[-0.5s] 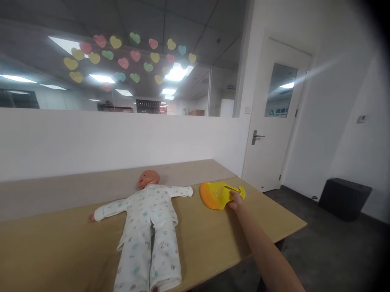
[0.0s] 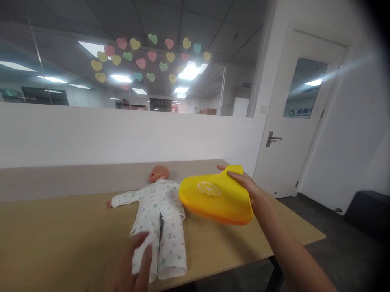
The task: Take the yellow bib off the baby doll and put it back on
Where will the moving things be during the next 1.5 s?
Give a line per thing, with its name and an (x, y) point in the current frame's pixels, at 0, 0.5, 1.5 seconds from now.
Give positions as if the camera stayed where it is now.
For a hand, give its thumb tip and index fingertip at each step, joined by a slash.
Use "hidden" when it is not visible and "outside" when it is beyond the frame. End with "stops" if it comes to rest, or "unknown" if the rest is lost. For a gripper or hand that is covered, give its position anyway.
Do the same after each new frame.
yellow and orange bib: (214, 195) (176, 244) (156, 186)
left hand: (149, 237)/(143, 226) (129, 239)/(138, 231) (146, 165)/(147, 164)
right hand: (226, 173)/(218, 167) (204, 206)/(192, 193) (174, 153)/(172, 152)

